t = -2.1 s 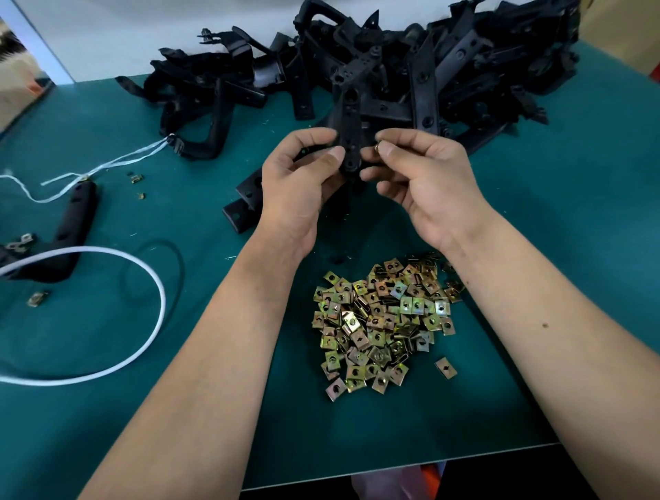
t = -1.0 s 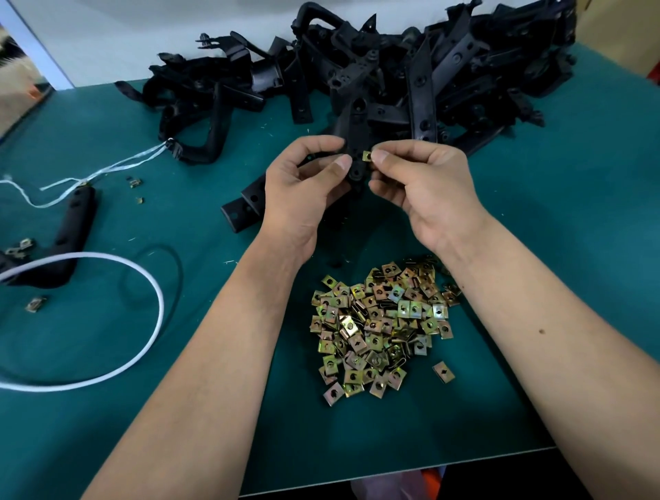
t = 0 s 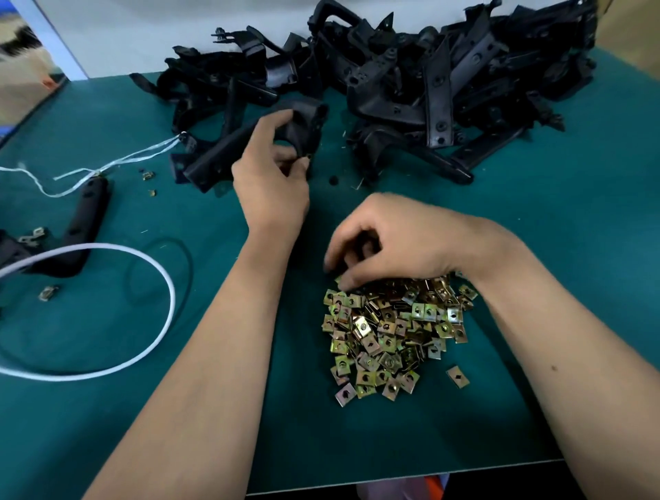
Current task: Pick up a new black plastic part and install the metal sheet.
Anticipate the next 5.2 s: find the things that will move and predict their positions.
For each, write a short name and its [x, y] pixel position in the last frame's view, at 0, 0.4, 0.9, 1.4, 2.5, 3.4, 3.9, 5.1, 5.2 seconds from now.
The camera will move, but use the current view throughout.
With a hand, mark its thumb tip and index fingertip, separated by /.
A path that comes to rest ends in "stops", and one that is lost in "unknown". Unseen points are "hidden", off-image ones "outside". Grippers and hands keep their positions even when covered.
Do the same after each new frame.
black plastic bracket: [289, 119] [349, 124] [343, 142] [346, 142] [375, 137] [383, 145] [384, 150] [435, 126] [500, 118]
black plastic bracket: [191, 163] [267, 177] stops
brass metal clip: [366, 165] [356, 164] [347, 174] [348, 172] [375, 170] [382, 178] [382, 184] [433, 176] [498, 175]
brass metal clip: hidden hidden hidden [374, 227] hidden [404, 144] [402, 156] [471, 174] [545, 174]
left hand: [304, 161]/[290, 115] [351, 167]/[340, 120] [352, 176]/[332, 135] [350, 174]/[332, 135] [370, 183]/[363, 135] [377, 185]/[373, 139] [379, 192]/[377, 149] [435, 184]/[444, 158] [500, 185]/[513, 156]
right hand: [338, 284]/[331, 272] [348, 277]/[352, 268] [349, 296]/[338, 284] [365, 218]/[360, 220] [412, 143]/[402, 140] [408, 150]/[412, 137] [402, 162]/[408, 154] [460, 195]/[471, 159] [529, 191]/[545, 160]

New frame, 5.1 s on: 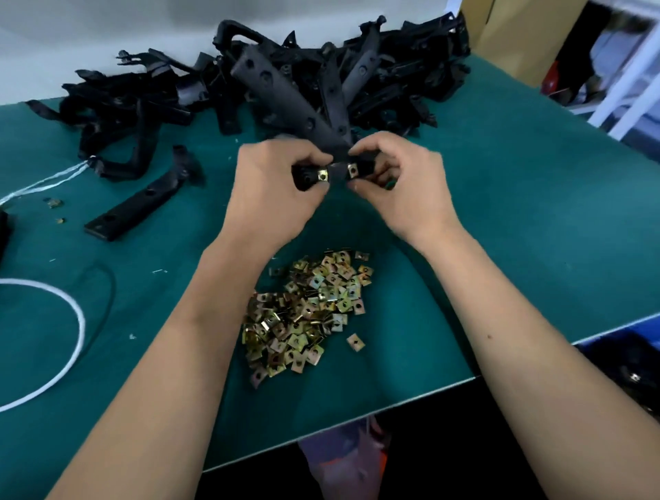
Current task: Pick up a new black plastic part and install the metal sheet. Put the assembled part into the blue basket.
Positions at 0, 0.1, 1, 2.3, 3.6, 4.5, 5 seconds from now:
black plastic bracket: [315, 132] [361, 122] [659, 456] hidden hidden hidden hidden
black plastic bracket: [153, 193] [153, 193] [153, 193] [153, 193] [218, 194] [204, 191] [207, 191]
brass metal clip: [323, 175] [370, 169] hidden hidden hidden hidden hidden
brass metal clip: [353, 170] [404, 164] hidden hidden hidden hidden hidden
brass metal clip: hidden hidden hidden [272, 210] [280, 175] [248, 191] [254, 192]
left hand: [323, 182]/[328, 159] [370, 177]/[377, 152] [657, 460]/[658, 429] [220, 167]/[162, 140] [248, 165]/[242, 167] [211, 140]/[212, 164] [215, 140]/[216, 163]
right hand: [350, 189]/[352, 157] [398, 180]/[404, 153] outside [264, 203]/[275, 211] [286, 176]/[270, 172] [250, 188]/[248, 188] [255, 191]/[253, 186]

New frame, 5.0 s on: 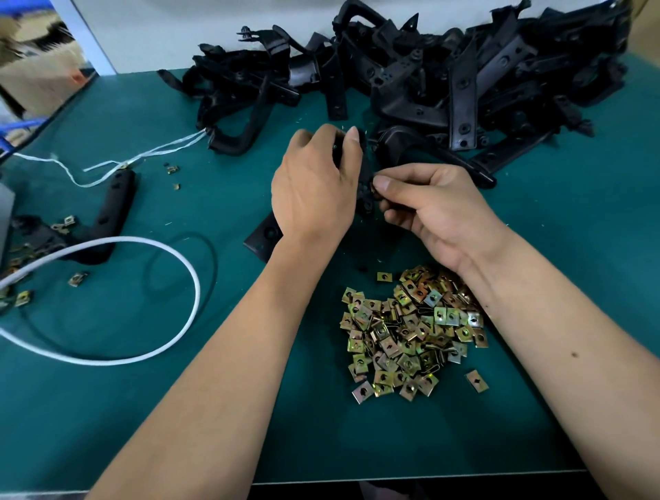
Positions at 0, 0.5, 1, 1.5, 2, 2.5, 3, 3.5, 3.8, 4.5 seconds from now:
black plastic bracket: [361, 183] [372, 175] [346, 184] [357, 191] [366, 188] [370, 189] [400, 181] outside outside hidden
brass metal clip: [373, 187] [360, 191] [348, 196] [359, 208] [369, 205] [373, 208] [399, 199] hidden hidden hidden
brass metal clip: [385, 277] [385, 277] [381, 279] [393, 174] [381, 175] [382, 172] [397, 158] hidden hidden hidden
left hand: [347, 125]/[336, 150] [353, 126]/[341, 150] [336, 136]/[318, 163] [337, 143]/[327, 176] [344, 132]/[339, 164] [349, 132]/[338, 172] [375, 110]/[361, 147] outside outside outside
right hand: [375, 185]/[373, 180] [372, 187]/[379, 161] [375, 284]/[372, 273] [398, 173]/[394, 165] [384, 174]/[385, 163] [385, 174]/[390, 164] [403, 159]/[414, 151] outside outside outside

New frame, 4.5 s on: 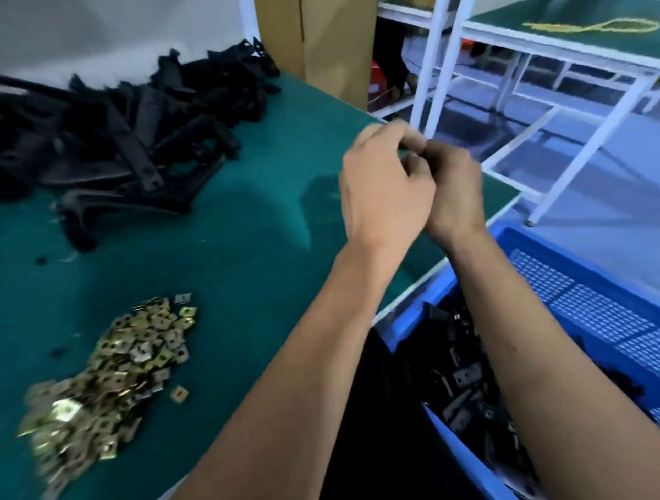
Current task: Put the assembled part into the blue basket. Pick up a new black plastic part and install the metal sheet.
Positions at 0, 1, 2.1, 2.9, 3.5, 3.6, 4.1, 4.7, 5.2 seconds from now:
black plastic bracket: [103, 203] outside [26, 264] [50, 258] [57, 257] [57, 257] [63, 259] [70, 254] [64, 252]
brass metal clip: hidden hidden [38, 280] [48, 249] [44, 263] [44, 258] [45, 268] [59, 268] [48, 265]
left hand: [404, 168]/[424, 154] outside outside outside outside/[1, 250] outside/[1, 250] outside/[4, 252] [20, 223]/[17, 236] outside
right hand: [409, 169]/[403, 177] outside [39, 291]/[44, 282] [59, 243]/[48, 244] [57, 262]/[40, 258] [55, 261]/[39, 253] [51, 270]/[48, 255] [58, 261]/[63, 240] [52, 258]/[55, 262]

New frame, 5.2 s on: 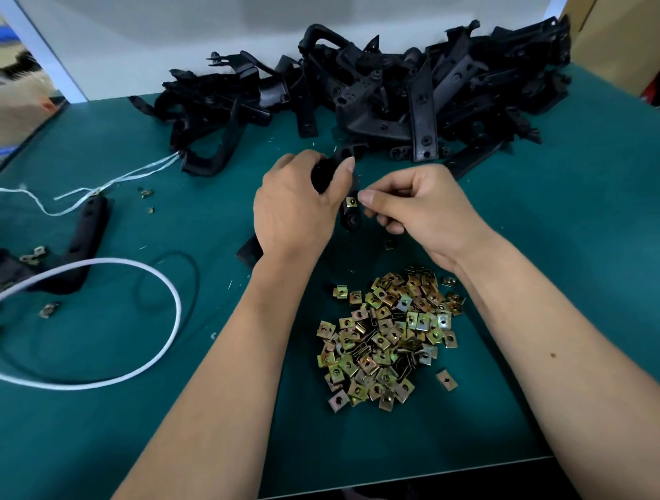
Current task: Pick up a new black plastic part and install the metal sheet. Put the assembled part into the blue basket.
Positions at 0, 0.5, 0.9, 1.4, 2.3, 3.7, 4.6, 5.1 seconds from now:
black plastic bracket: [345, 193] [342, 189] [346, 194] [354, 198] [365, 210] outside hidden hidden
black plastic bracket: [470, 158] [470, 158] [470, 158] [470, 158] [470, 158] hidden hidden [431, 154]
brass metal clip: [352, 202] [346, 201] [350, 206] [356, 214] [369, 225] hidden hidden hidden
brass metal clip: [390, 244] [390, 244] [369, 205] [369, 177] [375, 191] hidden hidden hidden
left hand: [347, 153]/[326, 167] [336, 153]/[316, 184] [330, 156]/[315, 201] [331, 168]/[319, 199] [350, 170]/[336, 198] outside [551, 155]/[528, 150] [417, 148]/[401, 147]
right hand: [361, 198]/[363, 203] [375, 223]/[388, 222] [363, 210]/[370, 202] [371, 183]/[373, 179] [403, 151]/[385, 170] outside [555, 181]/[536, 167] [435, 172]/[455, 147]

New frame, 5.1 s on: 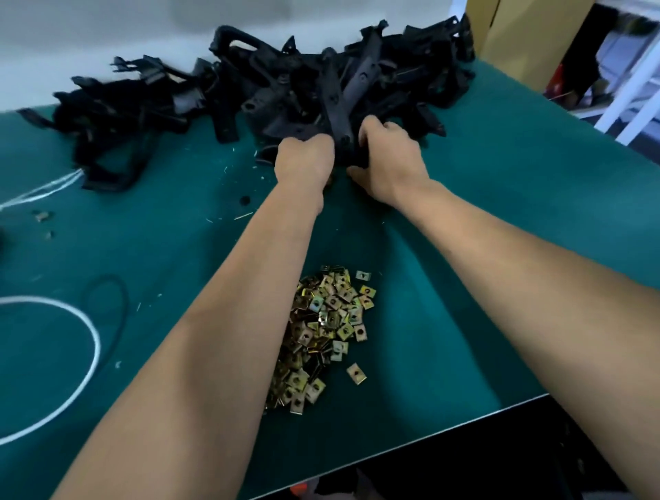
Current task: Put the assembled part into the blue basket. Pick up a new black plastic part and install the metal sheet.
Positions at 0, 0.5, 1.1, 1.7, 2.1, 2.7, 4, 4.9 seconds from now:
black plastic bracket: [345, 153] [295, 180] [205, 189] [223, 204] [231, 199] [253, 206] [221, 183] [242, 191]
brass metal clip: [256, 300] [256, 300] [254, 306] [282, 200] [291, 199] [287, 192] [249, 197] [262, 205]
left hand: [326, 148]/[315, 148] [305, 159]/[305, 163] [198, 209]/[189, 176] [262, 221]/[219, 159] [243, 205]/[233, 149] [263, 227]/[258, 164] [272, 182]/[219, 129] [303, 212]/[243, 134]
right hand: [351, 170]/[366, 144] [289, 175]/[279, 164] [254, 306]/[256, 295] [281, 198]/[284, 204] [288, 213]/[276, 201] [286, 192]/[285, 191] [262, 202]/[253, 193] [265, 208]/[271, 186]

